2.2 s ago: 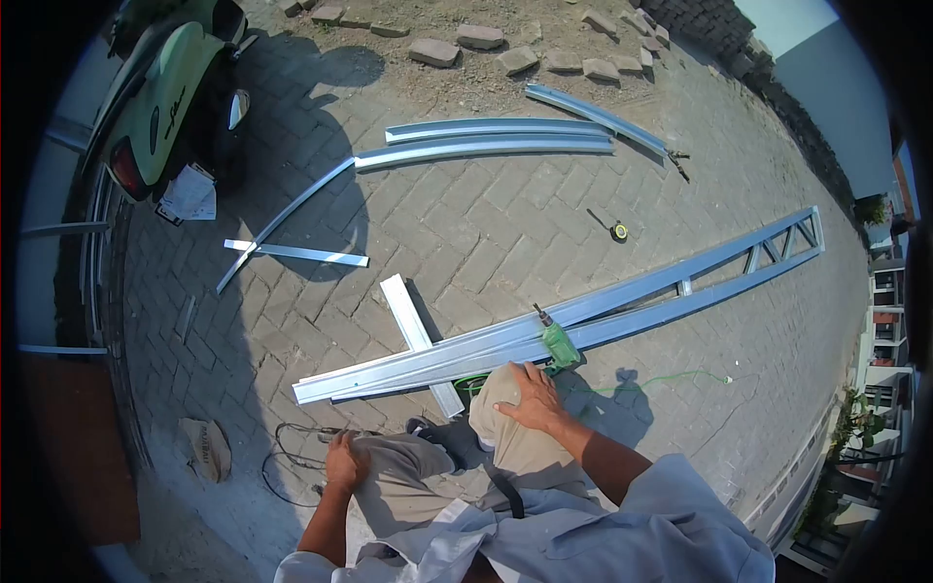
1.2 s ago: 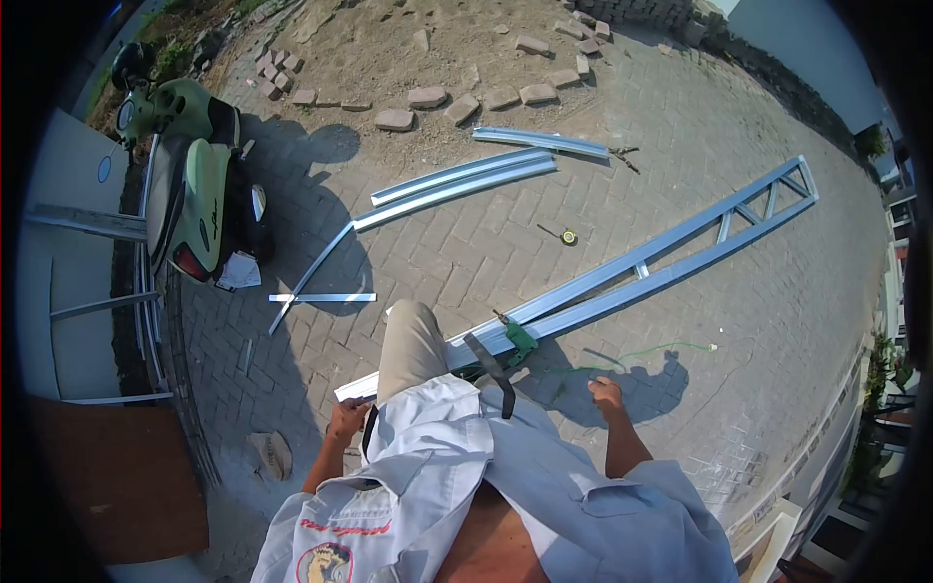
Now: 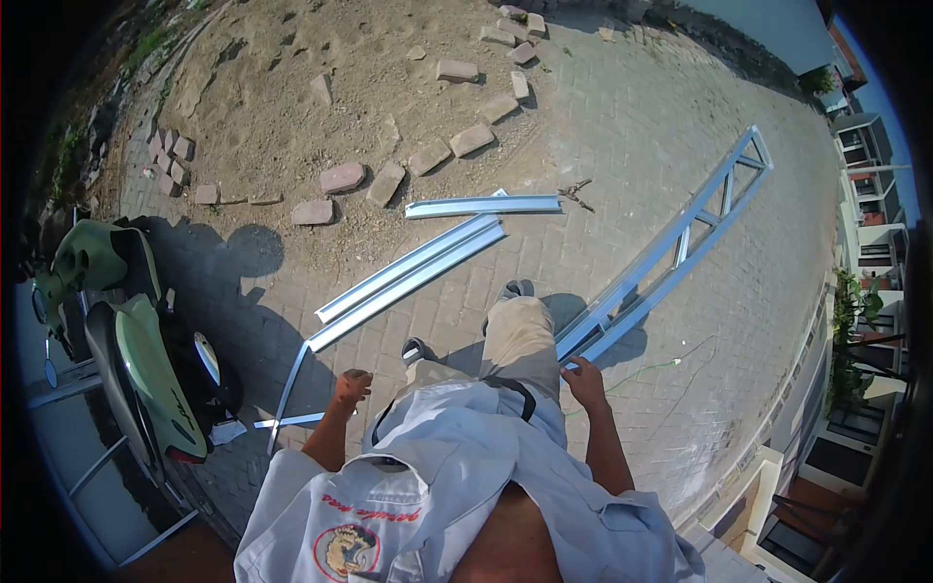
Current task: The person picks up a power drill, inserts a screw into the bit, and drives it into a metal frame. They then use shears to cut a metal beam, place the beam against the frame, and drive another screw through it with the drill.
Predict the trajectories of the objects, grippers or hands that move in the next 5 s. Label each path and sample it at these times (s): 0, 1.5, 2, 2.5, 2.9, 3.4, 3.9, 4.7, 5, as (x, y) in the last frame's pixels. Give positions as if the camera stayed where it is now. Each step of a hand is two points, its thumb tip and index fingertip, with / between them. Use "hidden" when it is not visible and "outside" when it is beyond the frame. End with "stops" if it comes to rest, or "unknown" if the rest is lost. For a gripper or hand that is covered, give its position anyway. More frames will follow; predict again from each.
long silver metal channel beam: (408, 265) (415, 250) (434, 275) (368, 250) (339, 246) (377, 212) (456, 220) (433, 228) (432, 232)
metal shears with orange-black handles: (574, 194) (574, 194) (574, 194) (574, 194) (574, 194) (599, 209) (638, 207) (553, 227) (591, 143)
left hand: (370, 375)/(369, 377) (473, 333)/(436, 341) (403, 249)/(403, 254) (414, 166)/(400, 175) (429, 171)/(412, 173) (466, 214)/(452, 207) (495, 218)/(476, 223) (444, 303)/(430, 285) (437, 320)/(429, 305)
right hand: (561, 372)/(570, 359) (458, 232)/(467, 229) (487, 222)/(502, 221) (567, 196)/(572, 198) (577, 210)/(580, 204) (602, 228)/(608, 231) (653, 230)/(645, 235) (562, 252)/(554, 232) (584, 177)/(588, 158)

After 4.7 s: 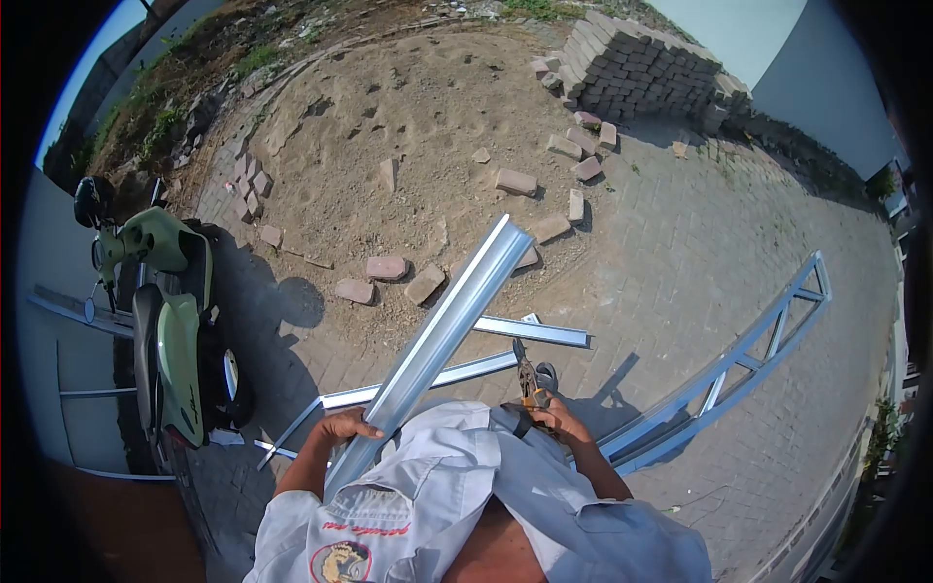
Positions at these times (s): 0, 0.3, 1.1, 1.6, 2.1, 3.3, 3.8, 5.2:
long silver metal channel beam: (423, 357) (426, 360) (464, 374) (444, 359) (431, 346) (430, 364) (437, 371) (426, 371)
metal shears with orange-black handles: (529, 386) (573, 318) (545, 343) (492, 336) (516, 303) (525, 313) (520, 321) (529, 323)
left hand: (382, 437)/(389, 414) (385, 443)/(391, 426) (398, 455)/(408, 441) (420, 398)/(446, 386) (441, 379)/(423, 354) (437, 399)/(431, 380) (439, 406)/(434, 391) (427, 399)/(424, 385)
right hand: (527, 414)/(532, 390) (549, 357)/(566, 333) (531, 331)/(526, 320) (471, 341)/(469, 310) (504, 352)/(531, 312) (518, 356)/(533, 335) (517, 360)/(541, 316) (517, 362)/(531, 343)

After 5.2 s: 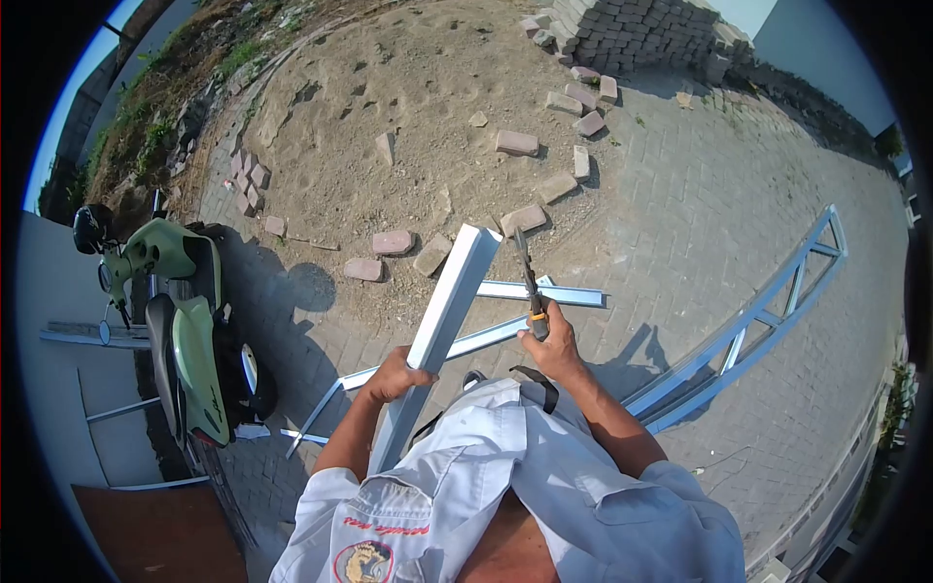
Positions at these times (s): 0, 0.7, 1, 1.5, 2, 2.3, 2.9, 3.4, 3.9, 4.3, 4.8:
long silver metal channel beam: (430, 350) (350, 294) (424, 322) (431, 328) (480, 301) (550, 273) (679, 199) (744, 172) (796, 162) (822, 174) (836, 184)
metal shears with orange-black handles: (532, 291) (571, 311) (575, 306) (571, 312) (605, 326) (651, 332) (764, 370) (747, 365) (804, 334) (831, 316) (840, 305)
left hand: (432, 379)/(430, 364) (215, 350)/(220, 322) (254, 368)/(262, 347) (270, 394)/(268, 359) (326, 311)/(345, 285) (442, 249)/(446, 234) (644, 153)/(646, 159) (731, 145)/(730, 155) (793, 145)/(788, 152) (822, 163)/(818, 167) (837, 178)/(834, 182)
right hand: (522, 334)/(537, 313) (578, 304)/(562, 307) (594, 282)/(576, 282) (579, 292)/(574, 289) (612, 305)/(606, 302) (664, 318)/(654, 319) (758, 360)/(756, 366) (740, 352)/(739, 360) (763, 328)/(759, 333) (828, 310)/(828, 320) (840, 295)/(836, 303)

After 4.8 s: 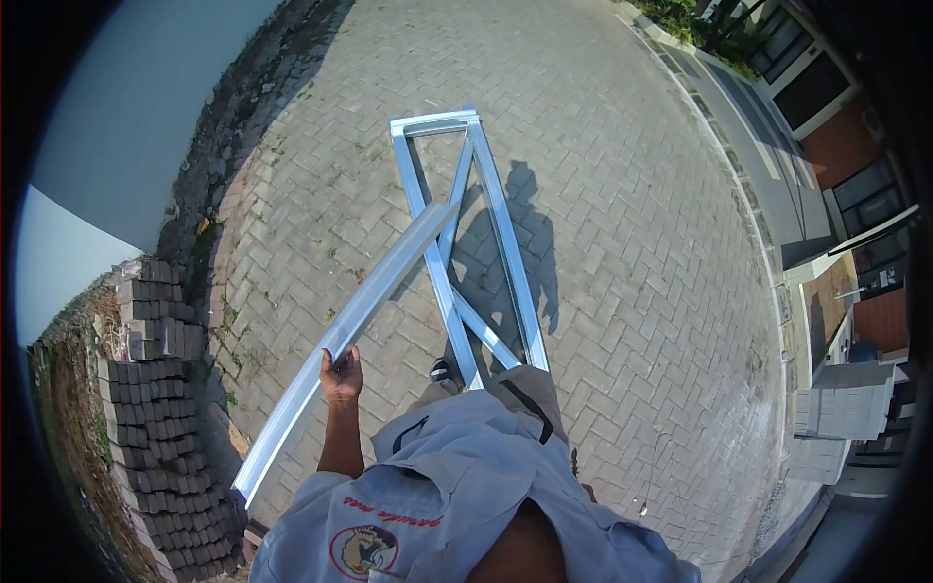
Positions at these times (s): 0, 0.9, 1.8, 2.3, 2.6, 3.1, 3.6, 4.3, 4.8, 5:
long silver metal channel beam: (332, 347) (442, 189) (469, 165) (467, 181) (459, 193) (458, 193) (462, 183) stops
metal shears with orange-black handles: (574, 466) (671, 148) (534, 97) stops
left hand: (319, 350)/(330, 344) (441, 193)/(442, 193) (473, 160)/(470, 166) (470, 182)/(468, 184) (465, 189)/(463, 191) (458, 189)/(460, 191) (468, 175)/(469, 174) (469, 168)/(471, 166) stops
right hand: (560, 478)/(566, 478) (668, 158)/(672, 155) (548, 94)/(533, 92) stops

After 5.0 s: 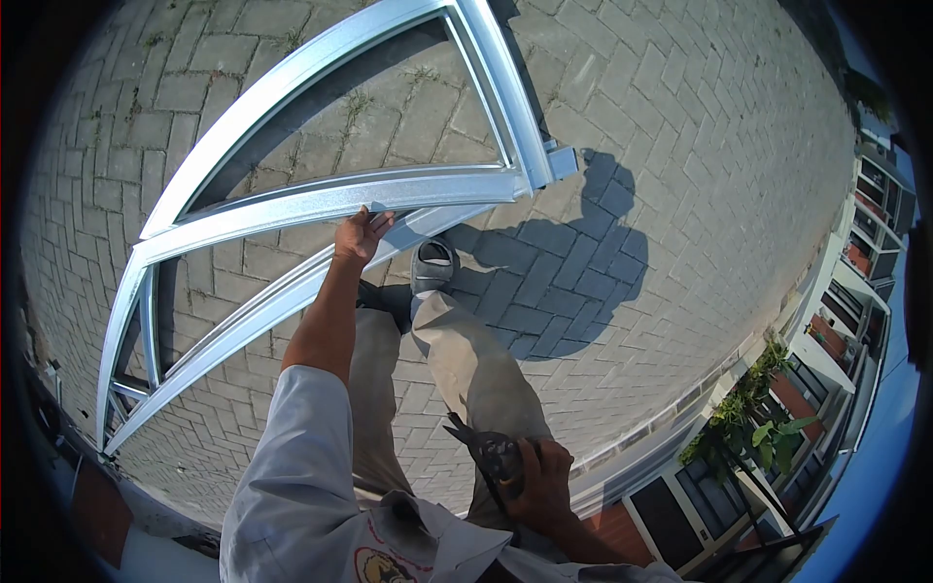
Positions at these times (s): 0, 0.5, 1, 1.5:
long silver metal channel beam: (332, 203) (318, 204) (265, 210) (269, 212)
metal shears with orange-black handles: (493, 456) (500, 453) (500, 439) (499, 435)
left hand: (361, 206)/(371, 208) (362, 202)/(375, 205) (236, 226)/(244, 221) (234, 230)/(244, 224)
right hand: (500, 484)/(523, 443) (503, 478)/(523, 438) (509, 475)/(526, 429) (511, 469)/(519, 422)

